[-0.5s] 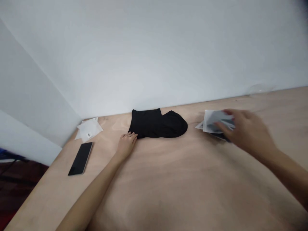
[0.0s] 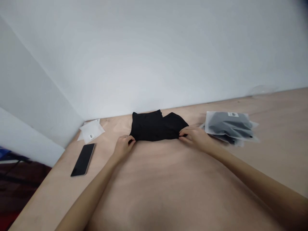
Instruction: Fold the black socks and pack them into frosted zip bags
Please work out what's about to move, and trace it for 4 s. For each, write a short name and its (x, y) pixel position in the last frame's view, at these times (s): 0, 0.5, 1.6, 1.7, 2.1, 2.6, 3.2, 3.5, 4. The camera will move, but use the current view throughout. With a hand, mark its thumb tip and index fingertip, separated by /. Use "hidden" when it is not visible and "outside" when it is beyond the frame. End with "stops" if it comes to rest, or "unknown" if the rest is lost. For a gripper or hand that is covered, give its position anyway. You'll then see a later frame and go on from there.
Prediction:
black socks: (158, 127) (158, 127) (166, 203) (167, 203) (168, 199) (168, 198) (168, 202) (171, 207) (173, 206)
left hand: (134, 141)/(135, 142) (132, 141)/(134, 142) (110, 197)/(114, 206) (116, 188)/(112, 205) (119, 183)/(118, 171) (135, 205)/(141, 180) (116, 176)/(126, 170) (111, 220)/(123, 220) (145, 226)/(153, 197)

